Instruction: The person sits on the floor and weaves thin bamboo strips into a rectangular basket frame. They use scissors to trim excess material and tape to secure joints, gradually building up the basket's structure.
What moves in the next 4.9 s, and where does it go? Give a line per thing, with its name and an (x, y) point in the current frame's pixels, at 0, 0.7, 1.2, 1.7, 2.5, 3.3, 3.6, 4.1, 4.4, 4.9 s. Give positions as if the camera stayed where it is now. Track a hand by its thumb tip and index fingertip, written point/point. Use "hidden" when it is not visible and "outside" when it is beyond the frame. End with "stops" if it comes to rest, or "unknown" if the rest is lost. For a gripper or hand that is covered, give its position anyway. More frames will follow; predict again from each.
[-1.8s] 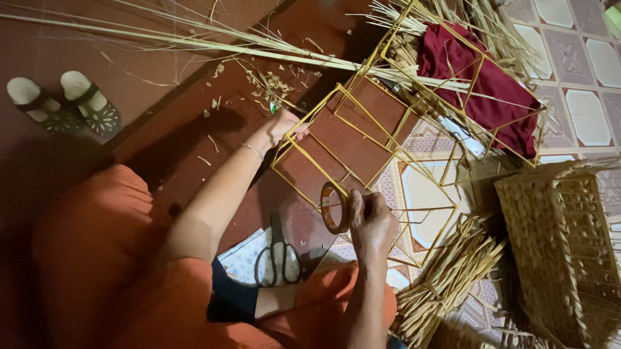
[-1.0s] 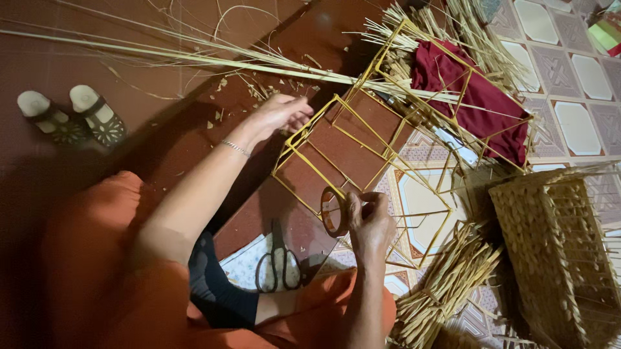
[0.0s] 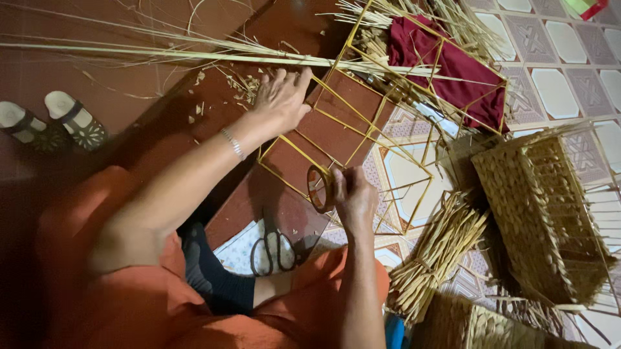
yellow rectangular wire basket frame: (344, 158) (347, 154) (347, 152) (346, 153) (319, 163) (318, 173) stops
roll of yellow tape: (320, 188) (324, 181) (323, 189) (309, 206) (318, 162) (287, 157) (261, 149) (256, 144) (252, 141) (247, 137)
left hand: (305, 104)/(304, 73) (323, 218)/(319, 196) (318, 193)/(311, 195) (312, 190)/(311, 200) (316, 146)/(319, 158) (310, 146)/(298, 150) (280, 151)/(268, 140) (274, 146)/(272, 140) (282, 155)/(280, 155) (284, 157)/(281, 160)
right hand: (336, 172)/(345, 179) (350, 183)/(352, 171) (347, 180)/(344, 164) (331, 170)/(335, 168) (380, 164)/(375, 168) (371, 178)/(372, 184) (373, 178)/(372, 182) (372, 177)/(376, 179) (363, 179)/(366, 178) (363, 187)/(362, 181)

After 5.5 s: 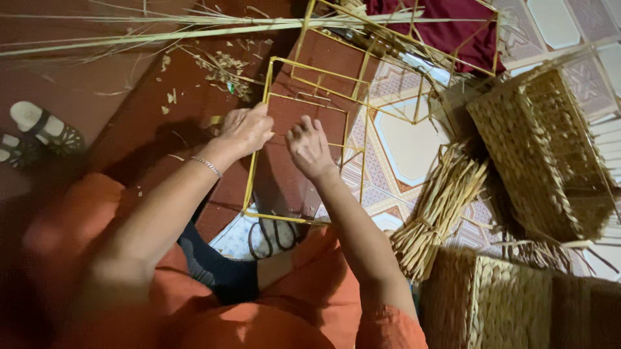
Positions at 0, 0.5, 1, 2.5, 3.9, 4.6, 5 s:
yellow rectangular wire basket frame: (307, 143) (310, 145) (310, 143) (273, 125) (299, 126) stops
roll of yellow tape: (223, 124) hidden hidden (287, 138) (332, 112) (264, 109) (240, 125)
left hand: (274, 135)/(265, 130) (273, 140)/(266, 133) (272, 135)/(264, 134) (321, 107)/(301, 116) (350, 98)/(343, 103) (290, 101)/(276, 106) (265, 118)/(245, 110)
right hand: (294, 143)/(294, 140) (353, 157)/(363, 151) (356, 149)/(359, 147) (339, 135)/(338, 130) (340, 115)/(339, 129) (336, 112)/(336, 120) (340, 111)/(339, 119)

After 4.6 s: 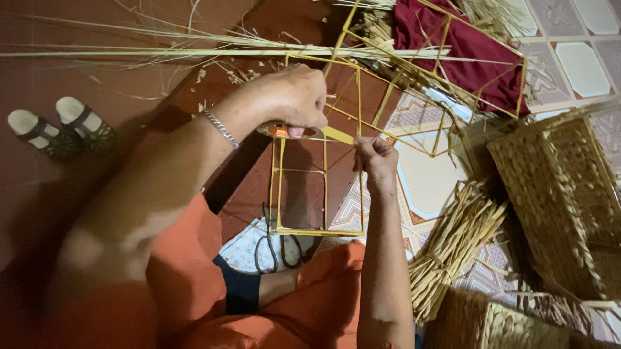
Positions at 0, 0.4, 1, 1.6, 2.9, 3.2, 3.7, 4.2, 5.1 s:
yellow rectangular wire basket frame: (318, 147) (321, 146) (326, 144) (331, 141) (341, 140) (341, 142) (322, 148) (313, 153) (315, 151)
roll of yellow tape: (291, 130) (258, 140) hidden hidden hidden hidden hidden (291, 145) (291, 145)
left hand: (317, 125)/(303, 129) (291, 137)/(273, 128) (294, 133)/(295, 132) (302, 132)/(300, 131) (324, 136)/(321, 138) (343, 140)/(337, 140) (343, 138)/(342, 144) (355, 139)/(341, 148) (351, 157)/(350, 157)
right hand: (359, 139)/(358, 147) (363, 138)/(361, 146) (358, 140)/(360, 135) (361, 136)/(373, 136) (397, 214)/(393, 207) (408, 234)/(411, 228) (392, 221)/(372, 215) (369, 234)/(356, 239) (370, 221)/(356, 231)

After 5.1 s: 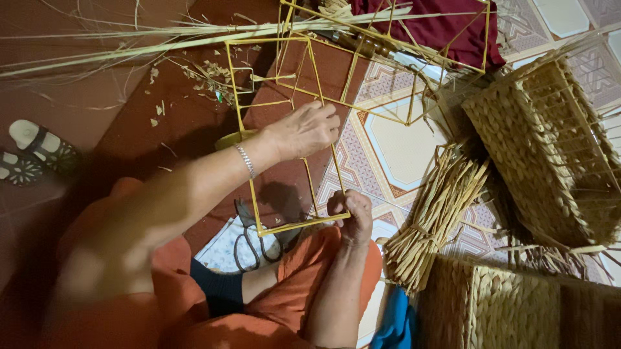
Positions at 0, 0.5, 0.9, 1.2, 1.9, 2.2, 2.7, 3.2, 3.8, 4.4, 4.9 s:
yellow rectangular wire basket frame: (286, 136) (284, 134) (281, 123) (283, 118) (291, 115) (289, 114) (289, 114) (292, 110) (301, 107) (328, 114) (328, 130)
left hand: (324, 137)/(323, 136) (328, 139)/(333, 137) (331, 220)/(331, 212) (336, 207)/(338, 199) (323, 171)/(315, 173) (268, 206)/(266, 200) (275, 209)/(271, 207) (283, 204)/(276, 205) (314, 198)/(309, 197) (224, 103)/(218, 88) (241, 126)/(248, 122)
right hand: (352, 199)/(340, 210) (351, 213)/(348, 217) (353, 201)/(347, 196) (357, 190)/(347, 189) (361, 183)/(353, 190) (369, 184)/(354, 185) (361, 182)/(353, 183) (368, 173)/(359, 182) (393, 162)/(383, 167) (435, 111)/(424, 117) (424, 171)/(432, 162)

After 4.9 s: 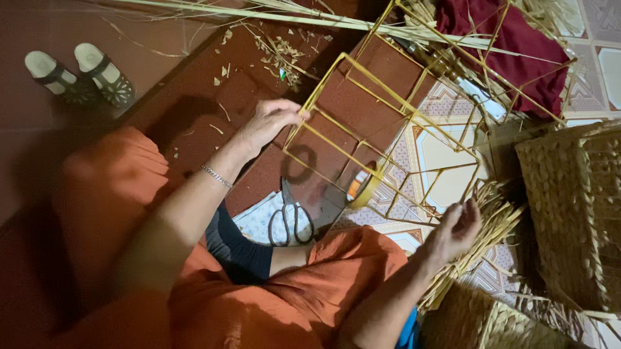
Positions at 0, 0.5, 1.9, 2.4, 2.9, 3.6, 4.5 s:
yellow rectangular wire basket frame: (380, 142) (383, 149) (375, 161) stops
left hand: (299, 116)/(306, 114) (301, 127)/(300, 130) (284, 135)/(284, 139) (284, 142)/(282, 146) (297, 142)/(297, 144) (290, 106)/(299, 124) (298, 113)/(295, 119)
right hand: (461, 206)/(470, 199) (469, 211)/(470, 208) (465, 224)/(460, 224) (464, 221)/(459, 222) (466, 222)/(461, 223) (465, 225)/(459, 225) (465, 229)/(461, 228)

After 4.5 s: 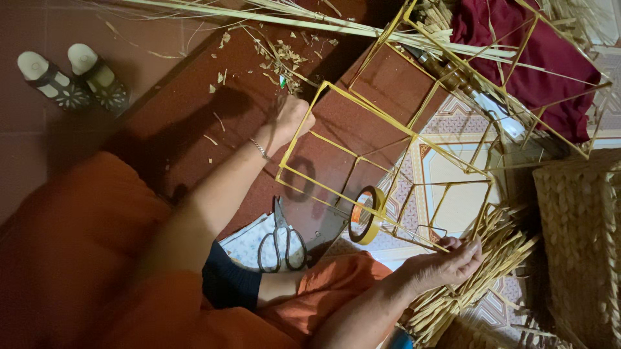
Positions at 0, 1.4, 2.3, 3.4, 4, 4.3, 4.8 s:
yellow rectangular wire basket frame: (383, 171) (371, 160) (370, 136) (385, 135) (394, 134) (394, 136) (394, 139)
roll of yellow tape: (367, 215) (367, 215) (357, 175) (317, 166) (332, 163) (331, 166) (320, 166)
black metal scissors: (280, 238) (280, 238) (280, 238) (301, 209) (327, 206) (355, 209) (360, 191)
left hand: (305, 114)/(301, 120) (258, 117)/(275, 113) (326, 149)/(330, 141) (354, 142)/(346, 140) (363, 141)/(358, 140) stops
right hand: (476, 246)/(472, 244) (451, 236)/(441, 220) (366, 229)/(373, 211) (299, 226)/(314, 212) (327, 207)/(335, 193) (357, 216)/(355, 198) (361, 203)/(368, 179)

